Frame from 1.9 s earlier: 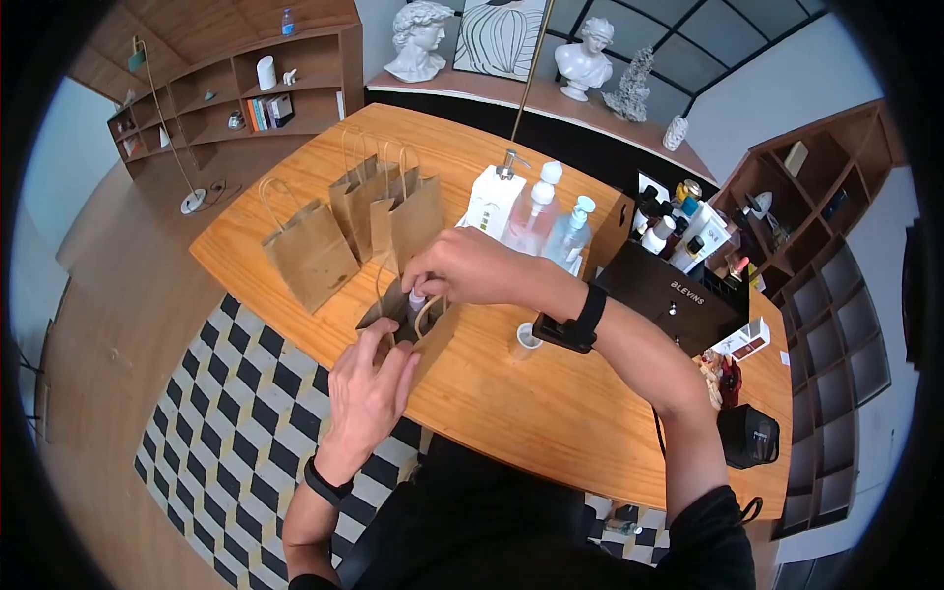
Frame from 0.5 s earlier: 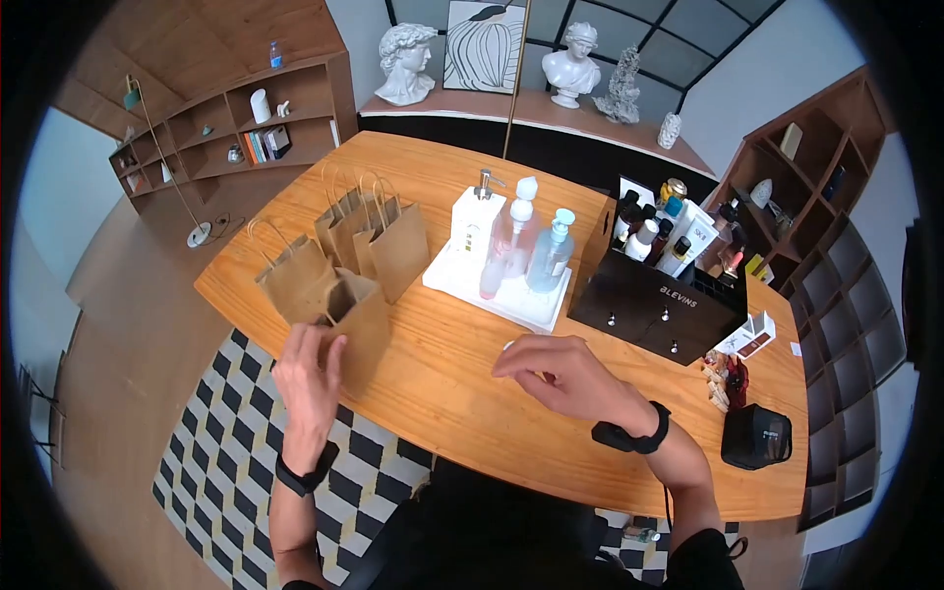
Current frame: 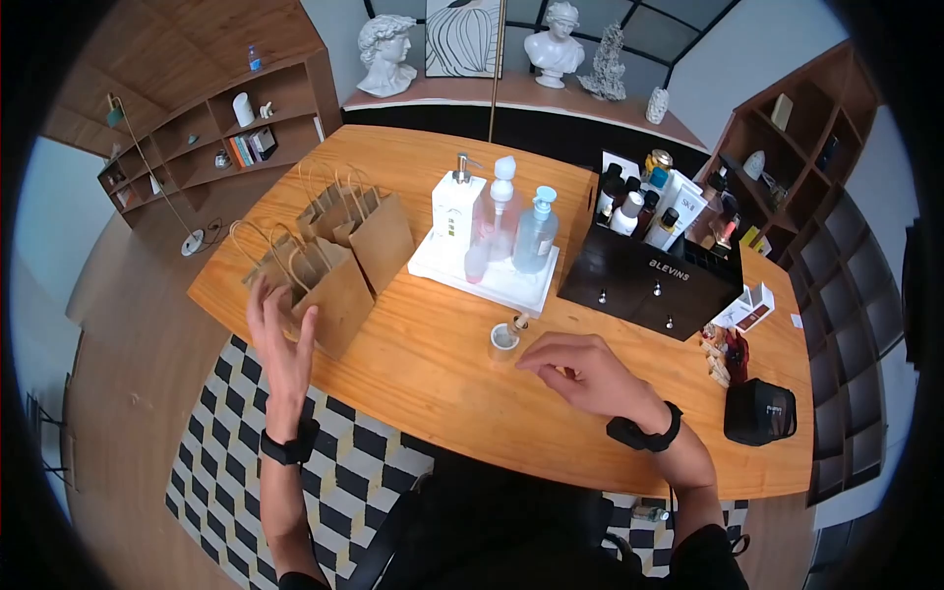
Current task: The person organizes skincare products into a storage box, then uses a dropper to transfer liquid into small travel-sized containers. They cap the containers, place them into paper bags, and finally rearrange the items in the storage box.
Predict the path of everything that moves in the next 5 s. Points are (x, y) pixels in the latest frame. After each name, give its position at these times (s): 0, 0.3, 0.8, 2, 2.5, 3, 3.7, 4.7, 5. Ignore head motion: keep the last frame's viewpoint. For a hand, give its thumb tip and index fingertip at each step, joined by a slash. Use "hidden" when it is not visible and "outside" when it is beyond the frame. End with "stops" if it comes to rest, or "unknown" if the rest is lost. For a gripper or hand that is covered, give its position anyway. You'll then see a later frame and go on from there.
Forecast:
small cup with dropper: (504, 339) (504, 339) (504, 339) (516, 288) (517, 276) stops
left hand: (305, 303)/(290, 293) (349, 345)/(344, 328) (469, 348)/(464, 321) (519, 302)/(513, 251) (523, 289)/(516, 244) (526, 380)/(509, 380) (547, 439)/(545, 434) (619, 383)/(676, 327) (653, 404)/(703, 363)
right hand: (537, 370)/(523, 364) (576, 334)/(568, 327) (584, 338)/(597, 334) (620, 341)/(623, 318) (624, 340)/(625, 316) (625, 331)/(627, 300) (628, 328)/(630, 299) (602, 394)/(600, 383) (623, 413)/(613, 410)

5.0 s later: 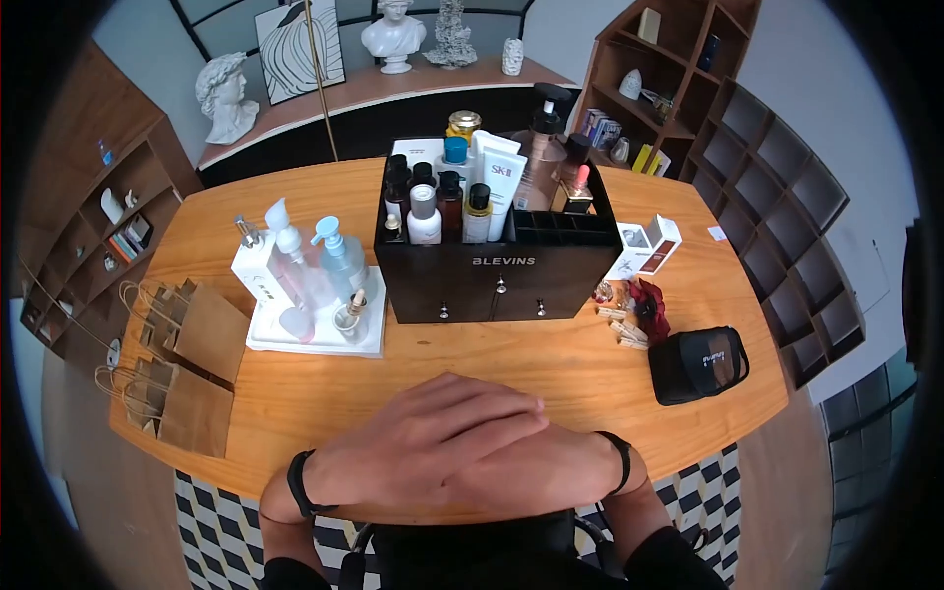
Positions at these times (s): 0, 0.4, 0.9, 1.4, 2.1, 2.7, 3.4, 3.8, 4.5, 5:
small dark dropper bottle: (392, 229) (392, 229) (392, 229) (392, 229) (392, 229) (392, 229) hidden hidden (385, 325) (394, 332)
left hand: (490, 472)/(543, 414) (482, 492)/(523, 448) (470, 470)/(498, 444) (481, 466)/(524, 443) (460, 451)/(514, 424) (459, 459)/(483, 405) (461, 536)/(501, 499) (451, 541)/(504, 506) (474, 532)/(521, 495) (479, 530)/(525, 491)
right hand: (462, 480)/(453, 476) (442, 502)/(445, 500) (430, 510)/(415, 499) (446, 493)/(428, 475) (428, 489)/(420, 473) (446, 494)/(437, 473) (385, 237)/(377, 222) (389, 233)/(380, 220) (402, 319)/(385, 299) (402, 330)/(395, 315)

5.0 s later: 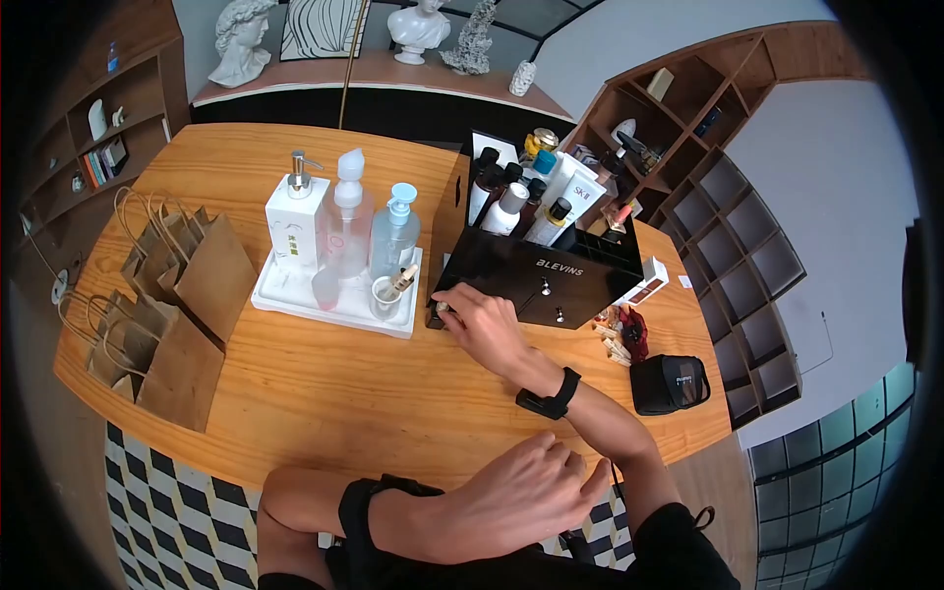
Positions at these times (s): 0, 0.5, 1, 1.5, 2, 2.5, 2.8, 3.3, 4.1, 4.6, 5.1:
small white round bottle: (504, 211) (504, 211) (506, 212) (482, 318) (464, 316) stops
small amber bottle with black cap: (549, 223) (549, 223) (549, 223) (549, 223) (549, 223) (549, 223) (546, 223) (556, 272) (499, 315) stops
white SK-II tube: (578, 198) (578, 198) (578, 198) (578, 198) (578, 198) (578, 198) (578, 198) (578, 198) (578, 198) (571, 208) (598, 283)
right hand: (446, 314)/(441, 298) (491, 258)/(492, 245) (512, 213)/(514, 186) (494, 313)/(484, 284) (471, 312)/(466, 292) (580, 216)/(584, 195) (556, 217)/(561, 198) (581, 262)/(591, 234) (518, 302)/(522, 283) (592, 198)/(602, 183) (631, 269)/(627, 260)

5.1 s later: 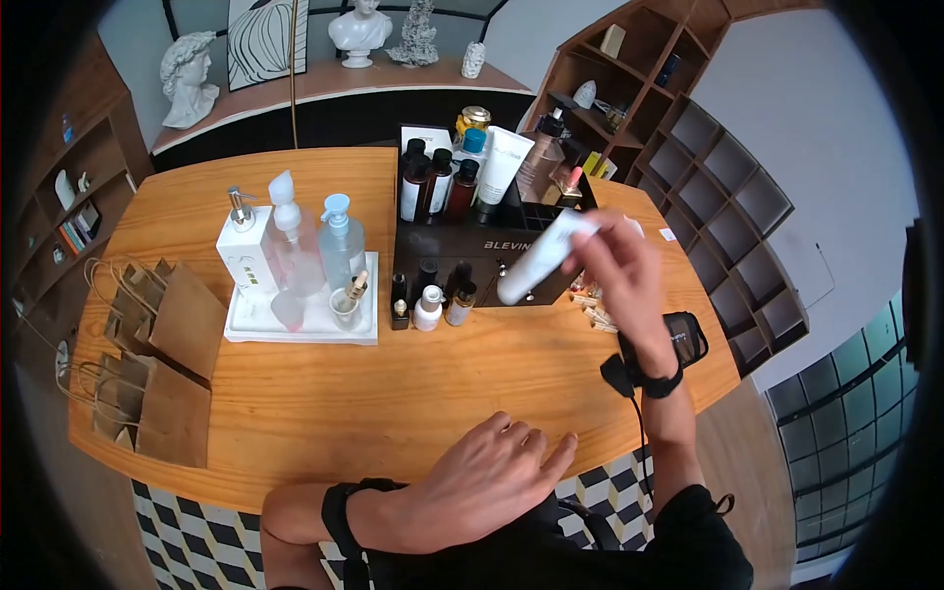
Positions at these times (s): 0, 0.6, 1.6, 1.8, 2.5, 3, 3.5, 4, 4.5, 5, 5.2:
white SK-II tube: (543, 257) (497, 302) stops
white tube with gold cap: (500, 167) (500, 167) (500, 167) (500, 167) (597, 229) (531, 302) stops
right hand: (578, 235)/(574, 226) (512, 290)/(510, 284) (543, 213)/(546, 200) (529, 168)/(533, 141) (640, 200)/(635, 196) (554, 283)/(552, 280) (548, 279)/(545, 275) (560, 267)/(560, 259) (513, 190)/(510, 170) (455, 177)/(439, 151) (452, 177)/(438, 150)

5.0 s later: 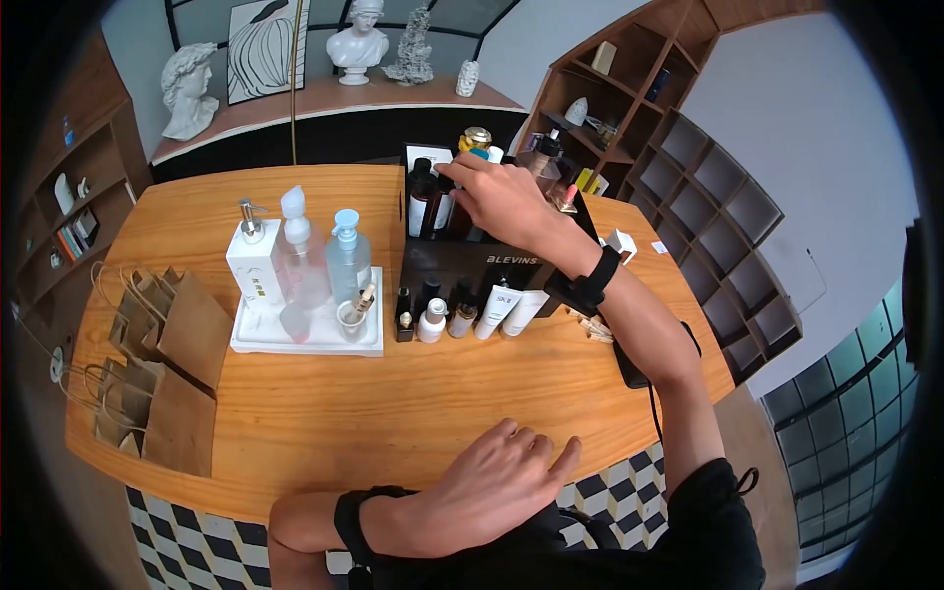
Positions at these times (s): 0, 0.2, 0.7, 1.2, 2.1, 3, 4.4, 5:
dark brown bottle with white label: (441, 205) (442, 206) (451, 205) (510, 172) (541, 318) stops
small reddish-brown bottle: (460, 218) (461, 219) (473, 221) (537, 208) (559, 327) (568, 311) stops
gold lipstick-shaped bottle: (568, 205) (568, 205) (568, 205) (568, 205) (568, 205) (568, 205) (547, 349) (520, 343)
right hand: (460, 194)/(445, 170) (457, 194)/(443, 169) (458, 199)/(462, 174) (533, 183)/(539, 158) (557, 316)/(554, 293) (600, 223)/(598, 215) (556, 342)/(568, 316) (541, 326)/(551, 311)

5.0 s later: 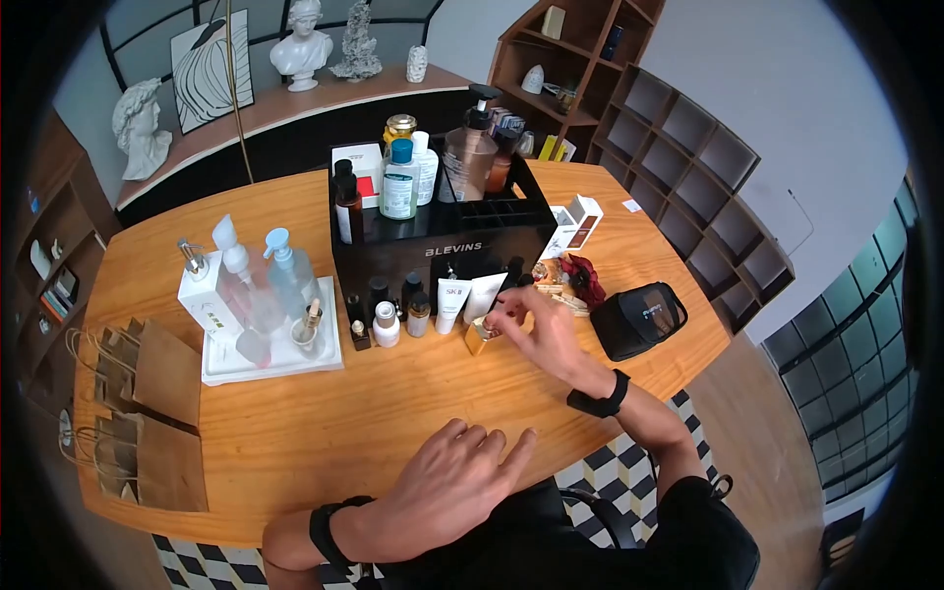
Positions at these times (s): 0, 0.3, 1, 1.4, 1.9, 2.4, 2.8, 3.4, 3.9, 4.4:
large brown bottle with black cap: (501, 159) (501, 159) (533, 151) (566, 281) (524, 317) (513, 324) stops
clear bottle with teal cap: (398, 186) (398, 186) (398, 186) (398, 186) (398, 186) (398, 186) (398, 186) (398, 188) (399, 192) (421, 305)
white flat lotion bottle: (423, 168) (423, 168) (423, 168) (423, 168) (423, 168) (423, 168) (423, 168) (423, 180) (428, 186) (458, 305)
right hand: (497, 314)/(506, 296) (534, 185)/(538, 165) (538, 140)/(563, 107) (571, 270)/(590, 222) (529, 319)/(544, 274) (528, 271)/(532, 249) (419, 178)/(414, 145) (399, 170)/(413, 136) (409, 171)/(426, 151) (441, 284)/(444, 260)

